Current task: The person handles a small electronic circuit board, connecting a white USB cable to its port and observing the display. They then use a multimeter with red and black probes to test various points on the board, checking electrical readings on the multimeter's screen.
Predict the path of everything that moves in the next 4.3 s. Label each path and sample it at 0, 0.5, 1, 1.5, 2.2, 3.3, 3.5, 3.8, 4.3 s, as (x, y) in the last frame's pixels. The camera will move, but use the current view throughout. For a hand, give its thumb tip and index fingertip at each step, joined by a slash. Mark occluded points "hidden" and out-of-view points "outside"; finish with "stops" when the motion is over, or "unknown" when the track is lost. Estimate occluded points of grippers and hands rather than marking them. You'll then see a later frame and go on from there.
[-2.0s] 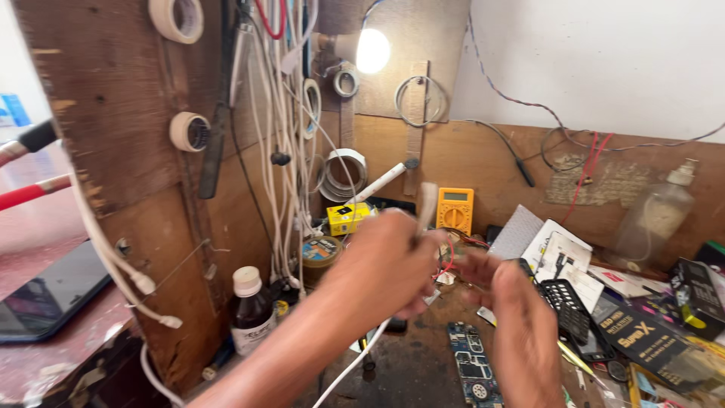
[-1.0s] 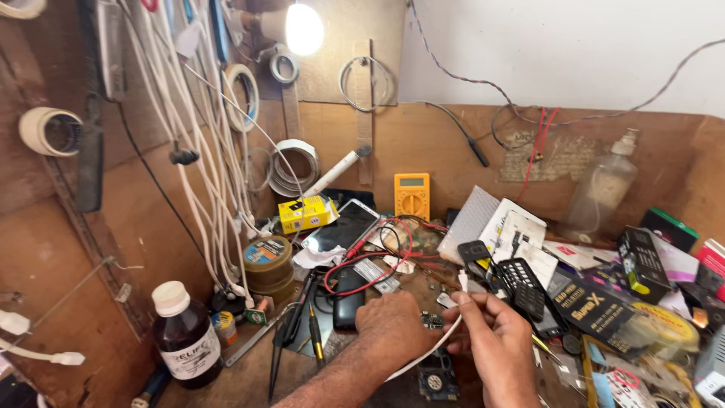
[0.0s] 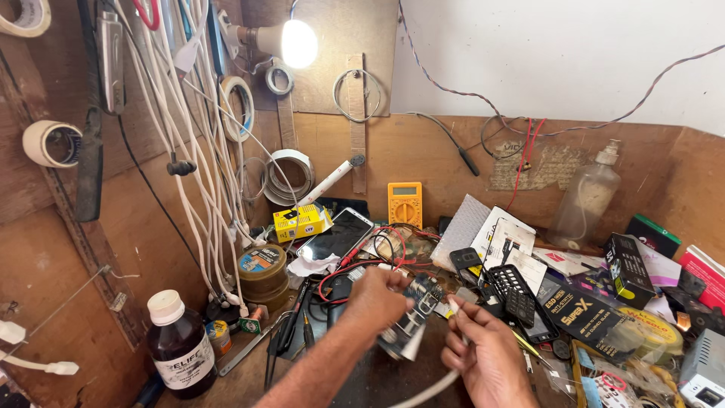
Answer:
small blue phone circuit board with display: (410, 317) (407, 337) (429, 308) (363, 249) (409, 312) (405, 326) (402, 321) (397, 313) (388, 301)
white USB cable: (436, 388) (452, 332) (443, 393) (439, 384) hidden hidden hidden hidden hidden
left hand: (415, 302)/(407, 284) (408, 329)/(413, 296) (415, 334)/(415, 286) (339, 239)/(350, 232) (386, 282)/(410, 291) (384, 290)/(399, 297) (394, 295)/(399, 296) (396, 293)/(403, 292) (390, 283)/(403, 289)
right hand: (460, 310)/(449, 299) (415, 334)/(423, 344) (441, 316)/(444, 325) (463, 301)/(435, 324) (437, 301)/(430, 298) (333, 271)/(327, 271) (324, 270)/(320, 270) (325, 272)/(324, 269) (342, 237)/(335, 241)

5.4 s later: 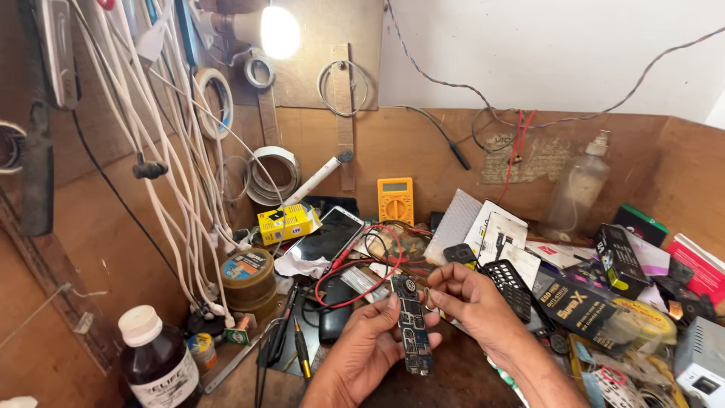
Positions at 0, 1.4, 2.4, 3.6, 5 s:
left hand: (395, 296)/(421, 297) (399, 304)/(423, 307) (398, 298)/(421, 308) (398, 294)/(410, 301) (390, 290)/(405, 294)
right hand: (433, 295)/(431, 286) (438, 298)/(437, 287) (456, 292)/(445, 298) (450, 285)/(439, 283) (451, 323)/(462, 342)

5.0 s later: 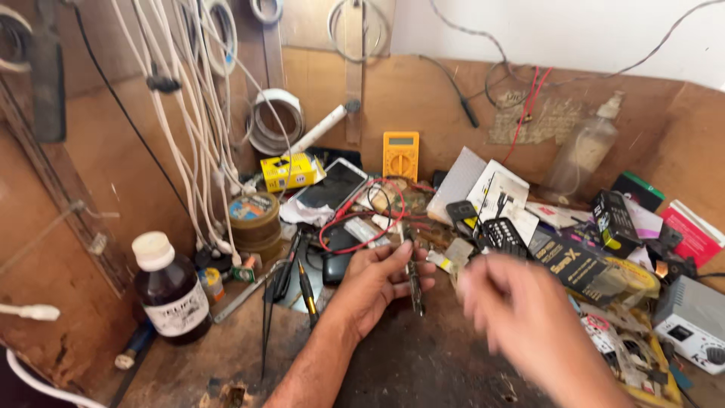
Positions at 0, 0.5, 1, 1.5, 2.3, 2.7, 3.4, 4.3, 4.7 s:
small blue phone circuit board with display: (412, 274) (425, 273) (424, 268) (426, 267) (419, 265) (424, 268) (421, 267) (413, 261) (425, 278)
left hand: (405, 243)/(418, 248) (414, 245)/(433, 246) (417, 242)/(430, 246) (414, 238)/(432, 243) (407, 235)/(424, 239) (411, 236)/(431, 242) (436, 254)/(432, 241) (410, 234)/(427, 234) (447, 268)/(441, 248)
right hand: (465, 275)/(473, 295) (441, 259)/(435, 265) (438, 243)/(436, 255) (445, 237)/(443, 250) (448, 239)/(446, 250) (451, 241)/(446, 252) (499, 214)/(489, 219) (451, 242)/(444, 251) (503, 215)/(491, 215)

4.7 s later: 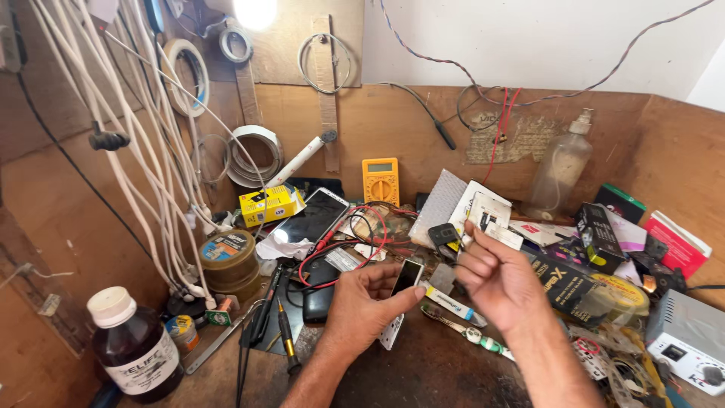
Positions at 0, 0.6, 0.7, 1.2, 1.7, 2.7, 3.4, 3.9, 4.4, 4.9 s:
small blue phone circuit board with display: (400, 304) (412, 302) (412, 302) (423, 289) (416, 285) (393, 271) (445, 300) (440, 296) (410, 276) (394, 269)
left hand: (420, 292)/(414, 271) (420, 283)/(423, 270) (421, 286)/(422, 271) (440, 302)/(423, 272) (429, 298)/(412, 273) (408, 268)/(394, 253) (437, 326)/(441, 278) (417, 313)/(426, 280) (403, 300)/(402, 265) (398, 288)/(381, 252)
right hand: (474, 232)/(462, 232) (427, 264)/(421, 273) (425, 264)/(421, 273) (457, 246)/(453, 252) (451, 244)/(435, 249) (438, 269)/(450, 285) (453, 267)/(453, 273) (442, 262)/(439, 268) (411, 277)/(417, 282) (405, 280)/(411, 275)

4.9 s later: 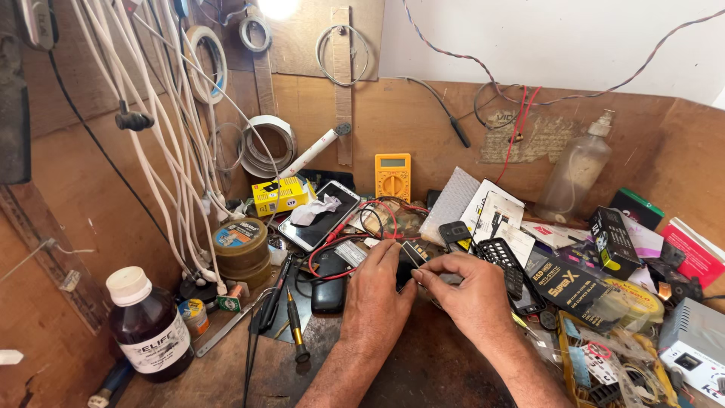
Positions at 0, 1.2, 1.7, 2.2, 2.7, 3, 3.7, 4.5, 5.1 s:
small blue phone circuit board with display: (409, 263) (418, 276) (426, 261) (407, 267) (409, 263) (410, 259) (412, 259) (407, 291) (405, 297)
left hand: (413, 282)/(397, 246) (404, 254)/(397, 238) (435, 280)/(414, 239) (394, 262)/(409, 249) (398, 263)/(408, 246) (399, 264)/(409, 245) (402, 263)/(411, 248) (364, 262)/(354, 278) (373, 285)/(362, 272)
right hand: (420, 274)/(425, 270) (450, 254)/(443, 256) (470, 243)/(456, 250) (436, 261)/(429, 268) (424, 275)/(424, 277) (425, 275)/(424, 274) (428, 270)/(427, 275) (423, 283)/(432, 289) (441, 306)/(454, 296)

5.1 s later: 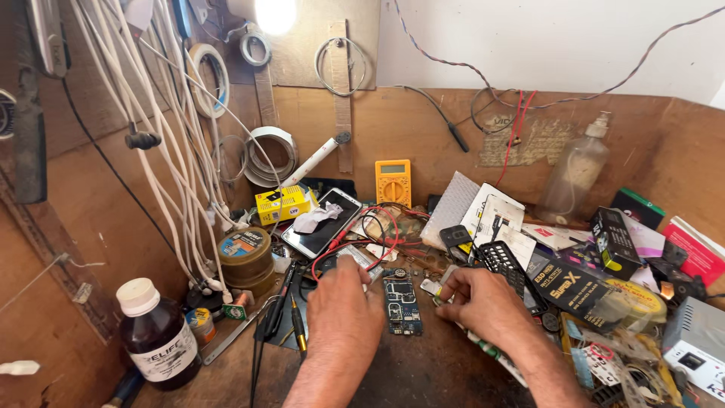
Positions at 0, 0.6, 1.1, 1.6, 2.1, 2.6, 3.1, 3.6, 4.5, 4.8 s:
small blue phone circuit board with display: (401, 303) (401, 303) (403, 287) (382, 248) (377, 247) (374, 250) (376, 248) (376, 247) (376, 240) (378, 239)
white USB cable: hidden (407, 328) (405, 344) (402, 331) (413, 345) (414, 346) (413, 350) (413, 354) (407, 347) (402, 347)
left hand: (369, 290)/(358, 278) (394, 285)/(380, 280) (411, 309)/(385, 279) (383, 259)/(382, 254) (384, 255)/(382, 248) (382, 258)/(379, 251) (384, 255)/(383, 249) (386, 256)/(383, 248) (389, 252)/(385, 243) (392, 252)/(388, 239)
right hand: (437, 309)/(450, 299) (425, 277)/(418, 290) (420, 284)/(421, 297) (434, 265)/(428, 267) (414, 279)/(416, 275) (412, 279)/(414, 277) (411, 280)/(413, 280) (411, 283)/(412, 280) stops

